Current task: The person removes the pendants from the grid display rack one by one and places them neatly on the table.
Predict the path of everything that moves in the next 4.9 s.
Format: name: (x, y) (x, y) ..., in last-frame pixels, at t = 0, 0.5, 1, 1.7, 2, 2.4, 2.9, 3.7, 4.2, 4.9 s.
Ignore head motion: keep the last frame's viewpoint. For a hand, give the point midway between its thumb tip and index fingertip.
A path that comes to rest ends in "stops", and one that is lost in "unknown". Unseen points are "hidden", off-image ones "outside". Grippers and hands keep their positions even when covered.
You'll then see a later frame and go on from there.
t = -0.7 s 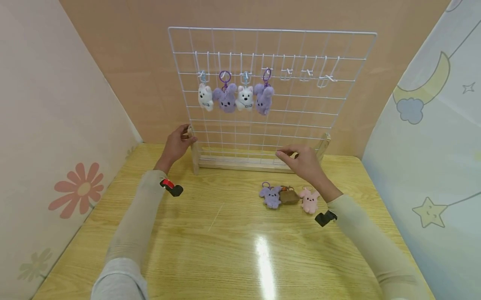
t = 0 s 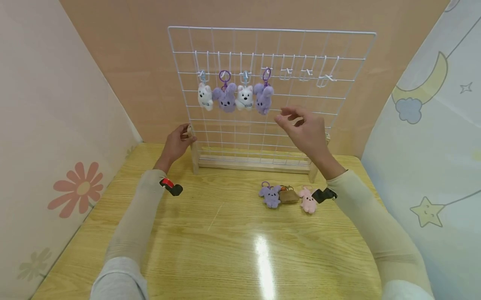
purple plush bunny keychain: (263, 97) (263, 97) (263, 97) (263, 98) (264, 98) (263, 98) (264, 99) (267, 104) (268, 115) (264, 138)
right hand: (283, 113) (279, 86) (273, 80) (272, 75) (271, 74) (271, 75) (274, 77) (280, 80) (282, 95) (278, 122)

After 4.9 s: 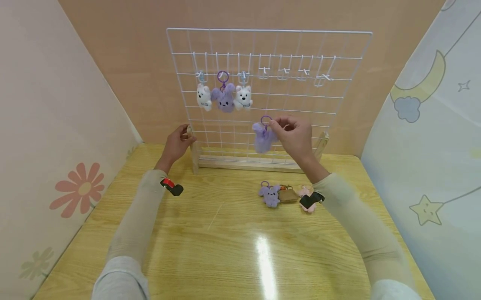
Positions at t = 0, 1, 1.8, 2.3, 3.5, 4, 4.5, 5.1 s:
purple plush bunny keychain: (263, 137) (258, 164) (254, 186) (252, 194) stops
right hand: (276, 122) (269, 150) (264, 174) (263, 184) (259, 183) stops

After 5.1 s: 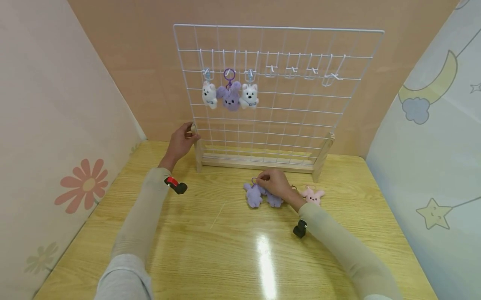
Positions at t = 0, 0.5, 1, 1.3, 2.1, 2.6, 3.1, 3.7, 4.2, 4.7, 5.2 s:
right hand: (260, 182) (261, 180) (266, 154) (266, 136) (264, 92) (258, 83) (254, 78) (253, 78) (255, 78) (257, 79) (259, 82)

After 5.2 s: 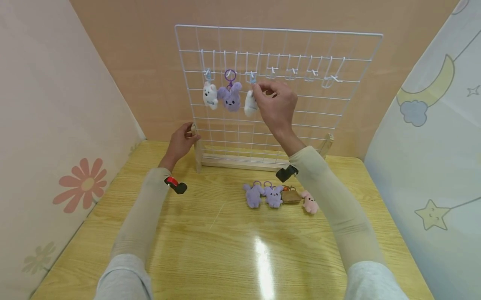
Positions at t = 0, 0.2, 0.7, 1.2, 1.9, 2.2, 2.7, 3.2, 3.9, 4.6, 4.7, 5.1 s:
white plush dog keychain: (250, 103) (251, 105) (252, 118) (256, 131) (253, 156) (252, 163) (248, 177) (242, 187) (238, 199) (236, 199) stops
right hand: (260, 83) (261, 85) (261, 100) (263, 117) (260, 145) (258, 153) (253, 168) (246, 182) (242, 194) (240, 193) (240, 192) (238, 186)

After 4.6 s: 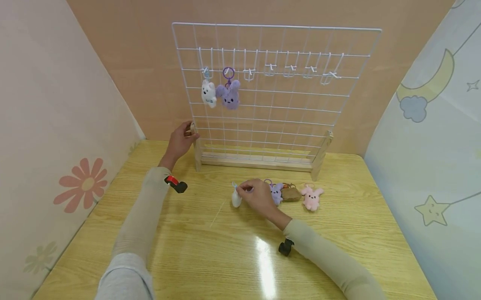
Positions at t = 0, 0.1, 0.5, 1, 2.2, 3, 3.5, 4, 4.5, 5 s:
white plush dog keychain: (236, 197) (236, 197) (234, 194) (233, 190) (235, 186) stops
right hand: (240, 191) (240, 190) (238, 184) (239, 181) (244, 173) (245, 136) (246, 104) (242, 83) (237, 76) (235, 72)

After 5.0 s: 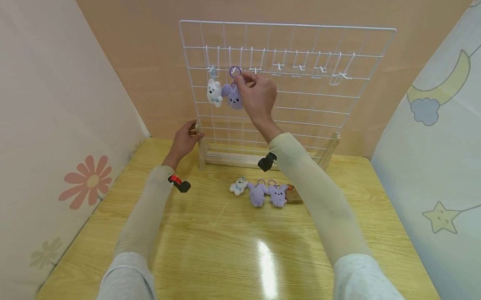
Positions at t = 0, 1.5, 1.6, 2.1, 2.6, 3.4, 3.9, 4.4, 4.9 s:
purple plush bunny head keychain: (234, 96) (234, 96) (234, 97) (235, 99) (234, 106) (234, 136) (233, 154) (231, 165) (226, 175)
right hand: (241, 71) (242, 73) (242, 73) (244, 74) (243, 83) (242, 117) (240, 139) (237, 152) (232, 163)

